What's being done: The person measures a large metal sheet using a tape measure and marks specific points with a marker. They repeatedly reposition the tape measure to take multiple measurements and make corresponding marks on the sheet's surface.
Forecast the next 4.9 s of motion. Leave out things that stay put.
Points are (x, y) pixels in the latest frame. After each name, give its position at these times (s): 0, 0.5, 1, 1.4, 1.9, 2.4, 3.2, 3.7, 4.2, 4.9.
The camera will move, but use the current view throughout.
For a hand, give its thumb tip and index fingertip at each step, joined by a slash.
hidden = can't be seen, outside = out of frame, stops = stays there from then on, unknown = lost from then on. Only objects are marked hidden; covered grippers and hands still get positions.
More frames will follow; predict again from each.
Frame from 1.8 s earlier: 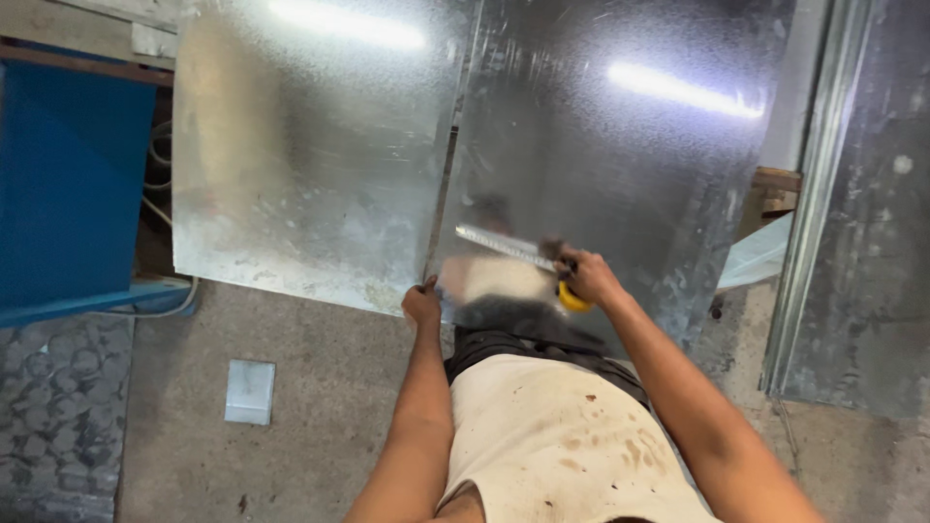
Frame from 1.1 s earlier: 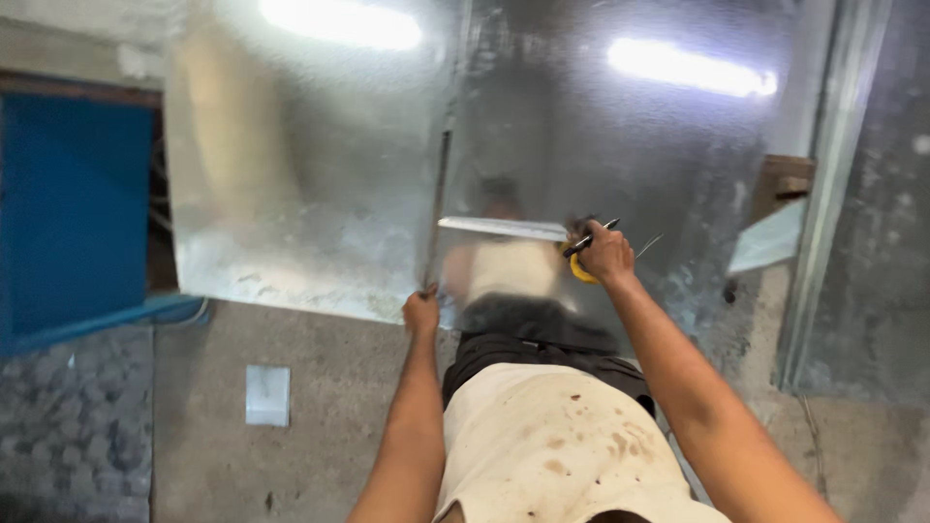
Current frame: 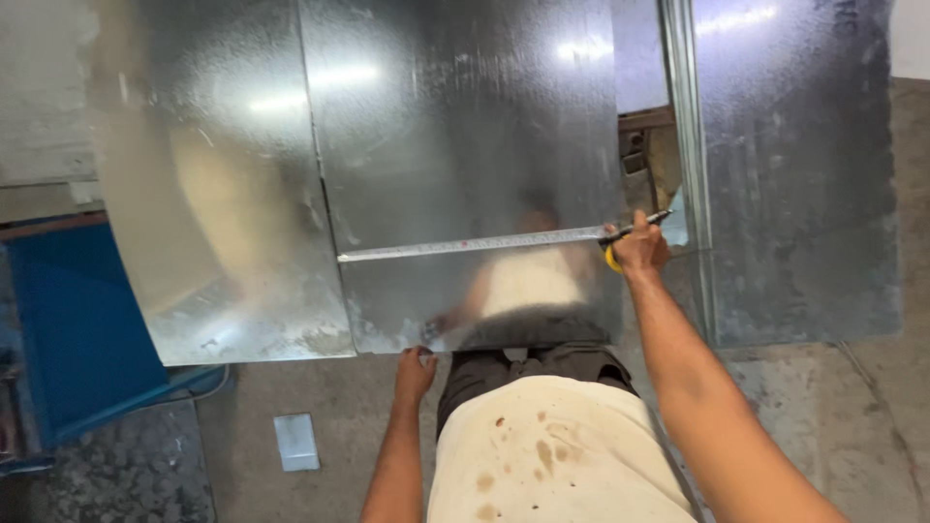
yellow tape measure: (613, 253) (632, 267) (649, 280) (634, 286) (645, 276) (656, 281) (639, 271) (644, 280) (641, 281) (483, 328)
black marker pen: (636, 228) (656, 240) (674, 257) (658, 259) (672, 253) (671, 255) (645, 246) (646, 253) (636, 254) (447, 321)
left hand: (440, 355)/(432, 349) (464, 390)/(456, 385) (466, 475)/(460, 471) (498, 456)/(490, 447) (513, 446)/(501, 433) (498, 490)/(481, 479) (420, 319)/(370, 326) (391, 286)/(329, 302) (448, 290)/(386, 314) (447, 292)/(402, 303)
right hand: (607, 230)/(636, 227) (628, 241)/(658, 233) (639, 256)/(673, 257) (630, 262)/(661, 260) (638, 251)/(669, 251) (638, 258)/(670, 252) (623, 250)/(644, 240) (619, 251)/(643, 250) (607, 260)/(633, 257) (428, 316)/(427, 304)

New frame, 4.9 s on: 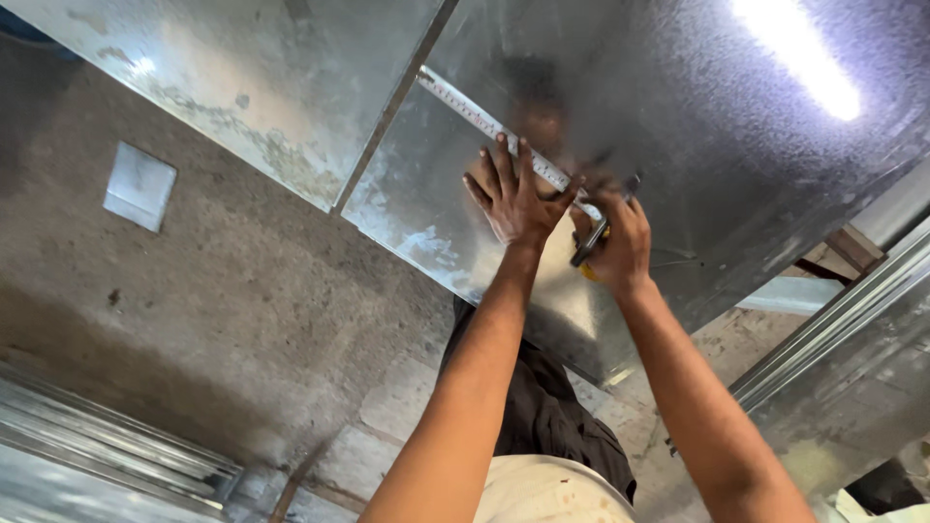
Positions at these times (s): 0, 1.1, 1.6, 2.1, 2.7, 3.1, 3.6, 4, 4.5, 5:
yellow tape measure: (589, 261) (584, 247) (584, 247) (584, 247) (584, 247) (584, 247) (602, 241) (607, 222) (700, 283) (701, 293)
black marker pen: (593, 238) (584, 176) (584, 174) (581, 173) (584, 176) (585, 168) (634, 236) (611, 252) (716, 303) (710, 312)
left hand: (584, 184)/(521, 135) (556, 169)/(522, 134) (557, 167)/(521, 133) (552, 166)/(521, 133) (549, 166)/(522, 132) (554, 166)/(523, 129) (589, 168)/(531, 122) (598, 149)/(542, 101) (598, 146)/(538, 98) (593, 144)/(544, 90)
right hand: (578, 209)/(591, 196) (548, 154)/(560, 151) (548, 153)/(561, 152) (545, 149)/(557, 150) (550, 150)/(562, 152) (553, 145)/(564, 144) (603, 206)/(632, 182) (600, 235)/(634, 201) (689, 282)/(731, 271) (694, 300)/(726, 282)

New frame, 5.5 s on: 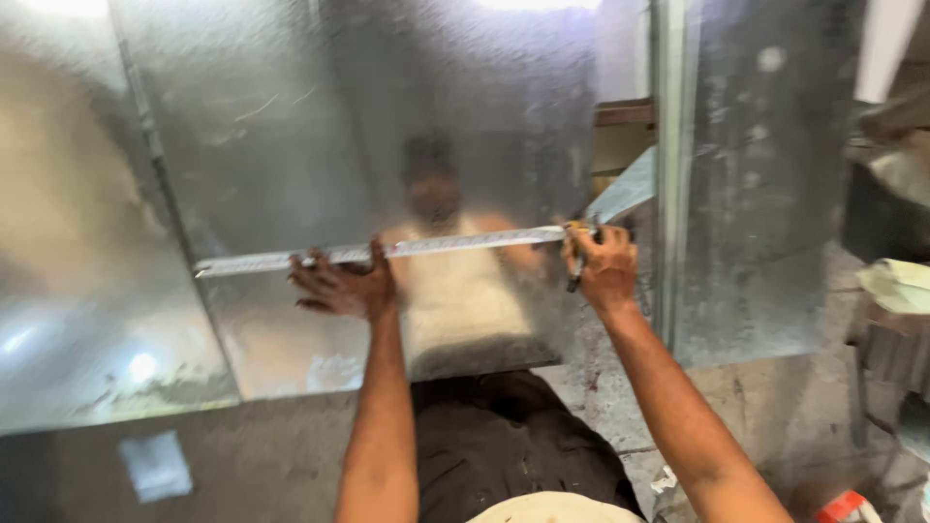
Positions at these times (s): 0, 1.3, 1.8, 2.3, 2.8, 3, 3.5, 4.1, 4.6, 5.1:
yellow tape measure: (578, 240) (581, 242) (581, 234) (581, 234) (581, 234) (581, 234) (581, 234) (581, 234) (555, 216) (560, 253)
black marker pen: (581, 261) (593, 248) (538, 263) (508, 218) (499, 218) (499, 216) (499, 213) (510, 198) (566, 230) (568, 265)
left hand: (377, 236)/(308, 246) (517, 258)/(485, 226) (519, 251)/(486, 218) (517, 248)/(480, 219) (519, 248)/(479, 216) (520, 248)/(479, 216) (519, 246)/(480, 214) (519, 250)/(486, 218) (503, 230)/(473, 192) (491, 266)/(490, 235)
right hand: (569, 246)/(569, 225) (573, 241)/(577, 218) (512, 241)/(509, 213) (468, 215)/(465, 206) (464, 214)/(460, 211) (464, 213)/(460, 209) (461, 209)/(459, 206) (475, 189)/(470, 186) (542, 227)/(559, 192) (548, 270)/(554, 246)

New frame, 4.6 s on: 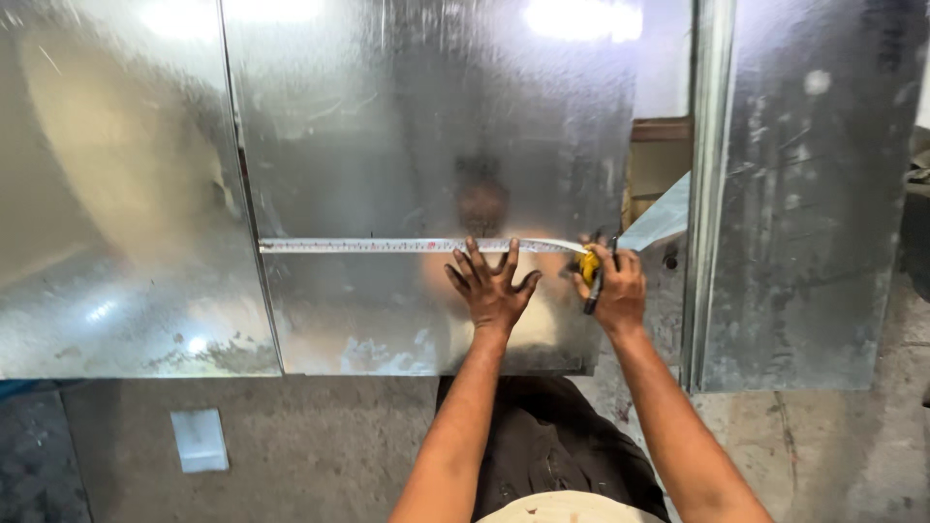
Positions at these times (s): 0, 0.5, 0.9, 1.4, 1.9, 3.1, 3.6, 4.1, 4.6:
yellow tape measure: (589, 266) (592, 302) (557, 370) (473, 346) (405, 276) (408, 265) (413, 264) (411, 261) (451, 316)
black marker pen: (599, 280) (600, 314) (567, 369) (588, 363) (626, 496) (620, 470) (613, 469) (617, 463) (657, 420)
left hand: (540, 276)/(515, 239) (526, 308)/(527, 279) (495, 314)/(479, 307) (487, 302)/(491, 298) (449, 260)/(445, 257) (450, 249)/(446, 246) (456, 247)/(452, 244) (455, 247)/(450, 243) (476, 287)/(476, 295)
right hand: (576, 276)/(594, 245) (580, 318)/(587, 295) (548, 359)/(554, 339) (563, 356)/(579, 339) (607, 469)/(631, 458) (601, 453)/(620, 438) (600, 446)/(617, 431) (602, 442)/(620, 428) (644, 399)/(651, 388)

